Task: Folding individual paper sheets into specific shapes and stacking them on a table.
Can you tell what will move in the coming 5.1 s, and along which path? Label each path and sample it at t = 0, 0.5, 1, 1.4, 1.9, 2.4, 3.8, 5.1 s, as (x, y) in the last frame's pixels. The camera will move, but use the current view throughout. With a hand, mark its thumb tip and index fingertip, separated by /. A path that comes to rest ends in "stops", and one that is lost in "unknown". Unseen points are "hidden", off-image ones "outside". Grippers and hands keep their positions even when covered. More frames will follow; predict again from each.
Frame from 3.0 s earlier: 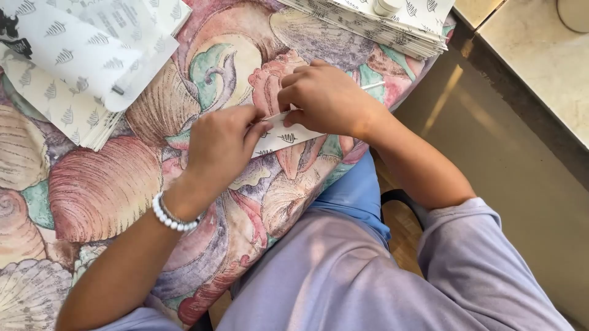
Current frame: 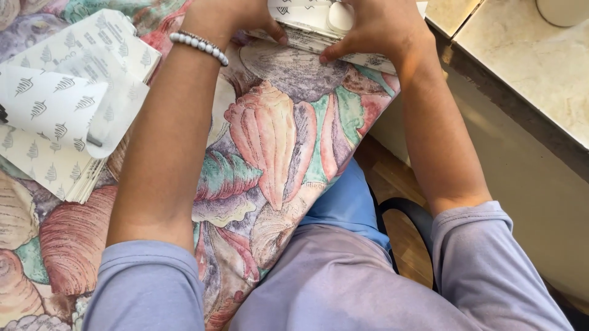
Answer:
folded white leaf-print paper: (318, 13) (362, 16) stops
white leaf-print paper sheets with logo: hidden hidden hidden hidden hidden hidden outside (155, 211)
left hand: (288, 42)/(263, 17) (123, 138)/(111, 134) (76, 182)/(64, 181) (56, 184)/(65, 182) (45, 179)/(18, 184) (61, 183)/(69, 181) outside (60, 251)/(59, 209)
right hand: (324, 59)/(340, 3) (204, 85)/(217, 69) (56, 167)/(72, 171) (67, 156)/(67, 149) (72, 160)/(21, 138) (70, 147)/(23, 118) (58, 180)/(32, 162) (295, 132)/(220, 129)

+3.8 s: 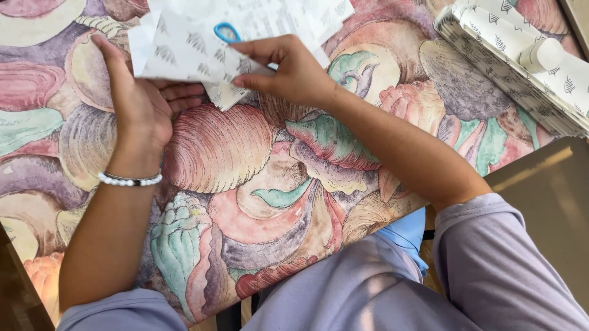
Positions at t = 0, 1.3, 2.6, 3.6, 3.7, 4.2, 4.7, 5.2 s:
white leaf-print paper sheets with logo: (198, 60) (328, 153) (426, 135) (419, 129) (419, 131) (430, 126) (416, 133) (419, 129)
left hand: (98, 43)/(172, 39) (240, 147)/(236, 109) (362, 115)/(366, 105) (361, 115)/(360, 78) (371, 118)/(372, 95) (353, 125)/(362, 119) (334, 116)/(344, 115) (343, 111)/(343, 121)
right hand: (234, 83)/(224, 56) (509, 143)/(420, 108) (471, 139)/(488, 135) (471, 160)/(483, 155) (475, 160)/(488, 154) (453, 161)/(470, 161) (446, 156)/(463, 157) (454, 160)/(465, 176)

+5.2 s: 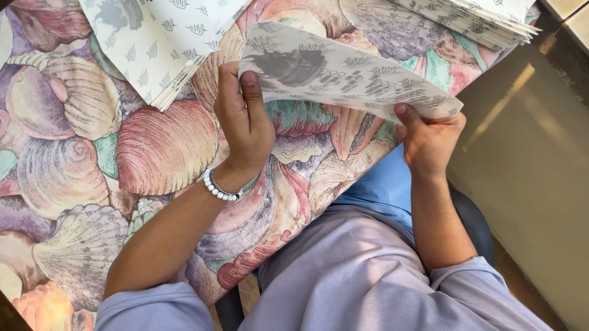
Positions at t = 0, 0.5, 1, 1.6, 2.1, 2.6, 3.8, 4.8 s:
white leaf-print paper sheets with logo: (341, 78) (336, 69) (327, 58) (344, 123) (345, 126) (342, 125) (340, 115) (342, 119)
left hand: (246, 76)/(256, 88) (247, 77)/(258, 86) (245, 78)/(257, 85) (273, 81)/(263, 52) (295, 69)/(294, 65) (290, 54)/(289, 47) (292, 53)/(297, 45) (285, 52)/(282, 63)
right hand: (396, 104)/(410, 116) (374, 44)/(391, 12) (366, 23)/(370, 24) (341, 70)/(344, 68) (337, 69)/(336, 65) (339, 67)/(339, 66) (337, 60)/(339, 58) (348, 67)/(330, 60)

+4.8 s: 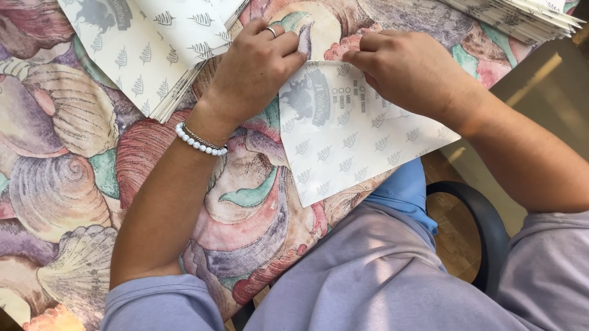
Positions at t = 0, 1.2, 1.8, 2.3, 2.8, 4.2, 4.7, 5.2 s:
white leaf-print paper sheets with logo: (359, 124) (362, 127) (371, 122) (366, 124) stops
left hand: (295, 52)/(292, 64) (305, 88)/(328, 58) (307, 93)/(331, 60) (306, 95)/(340, 64) (321, 101)/(356, 61) (324, 90)/(363, 63) (337, 102)/(367, 64) (342, 99)/(374, 68)
right hand: (365, 66)/(345, 58) (357, 74)/(348, 70) (447, 66)/(416, 64) (440, 83)/(402, 70) (432, 71)/(425, 64) (442, 79)/(417, 63) (427, 85)/(424, 77) (430, 82)/(398, 71)

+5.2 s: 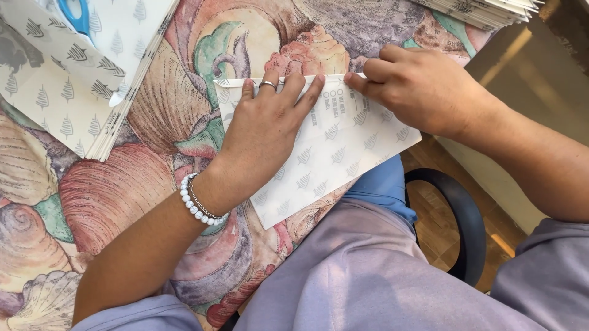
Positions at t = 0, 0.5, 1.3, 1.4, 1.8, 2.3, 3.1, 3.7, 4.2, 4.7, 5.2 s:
white leaf-print paper sheets with logo: (320, 136) (319, 138) (321, 143) (321, 140) (330, 129) (332, 151) (338, 166) (343, 174) (345, 174) (351, 67) (323, 114)
left hand: (290, 113)/(319, 77) (293, 110)/(322, 74) (286, 96)/(317, 75) (314, 90)/(313, 77) (337, 79)/(359, 63) (345, 94)/(341, 83) (350, 132)/(359, 106) (359, 125)/(364, 121) (357, 117)/(364, 116) (249, 130)/(252, 128) (276, 195)/(256, 128)
right hand: (383, 84)/(349, 74) (383, 86)/(377, 78) (408, 81)/(400, 77) (431, 73)/(419, 64) (413, 78)/(417, 51) (402, 74)/(418, 32) (406, 102)/(429, 59) (400, 95)/(413, 65) (395, 102)/(422, 37) (374, 94)/(402, 50) (374, 127)/outside

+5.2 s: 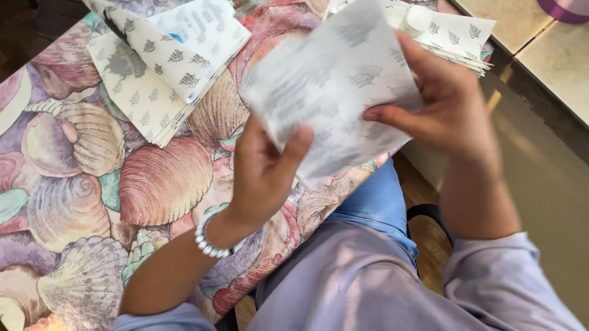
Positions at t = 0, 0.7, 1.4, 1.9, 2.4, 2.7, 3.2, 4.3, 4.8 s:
white leaf-print paper sheets with logo: (336, 97) (315, 126) (338, 127) (336, 125) (330, 121) (330, 123) (332, 126) (334, 129) (335, 130)
left hand: (304, 134)/(296, 98) (257, 122)/(260, 116) (277, 162)/(279, 157) (277, 165)/(279, 163) (274, 165)/(278, 163) (271, 166)/(277, 164) (274, 167)/(281, 166) (272, 167)/(280, 166) (272, 164)/(277, 160)
right hand: (368, 116)/(381, 38) (290, 110)/(282, 93) (291, 188)/(288, 172) (304, 167)/(300, 165) (308, 160)/(306, 157) (320, 155)/(316, 153) (343, 149)/(337, 147) (375, 139)/(372, 136) (372, 138)/(372, 138)

